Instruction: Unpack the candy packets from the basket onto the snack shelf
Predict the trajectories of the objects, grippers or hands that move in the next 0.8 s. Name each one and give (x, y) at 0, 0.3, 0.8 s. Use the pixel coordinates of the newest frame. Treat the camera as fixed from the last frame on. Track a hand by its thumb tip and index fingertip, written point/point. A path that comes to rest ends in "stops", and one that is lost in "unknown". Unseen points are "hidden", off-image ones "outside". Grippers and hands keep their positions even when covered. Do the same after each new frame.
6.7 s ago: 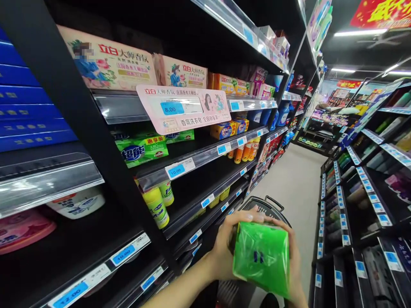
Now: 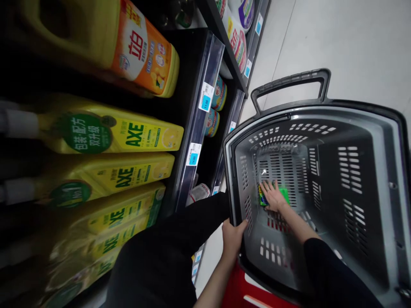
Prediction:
large green soap multipack: (283, 196) (280, 195) (279, 187)
gray plastic shopping basket: (301, 195) (302, 192) (302, 184)
right hand: (268, 207)/(262, 183) (282, 198)/(276, 184) (285, 194)/(276, 177)

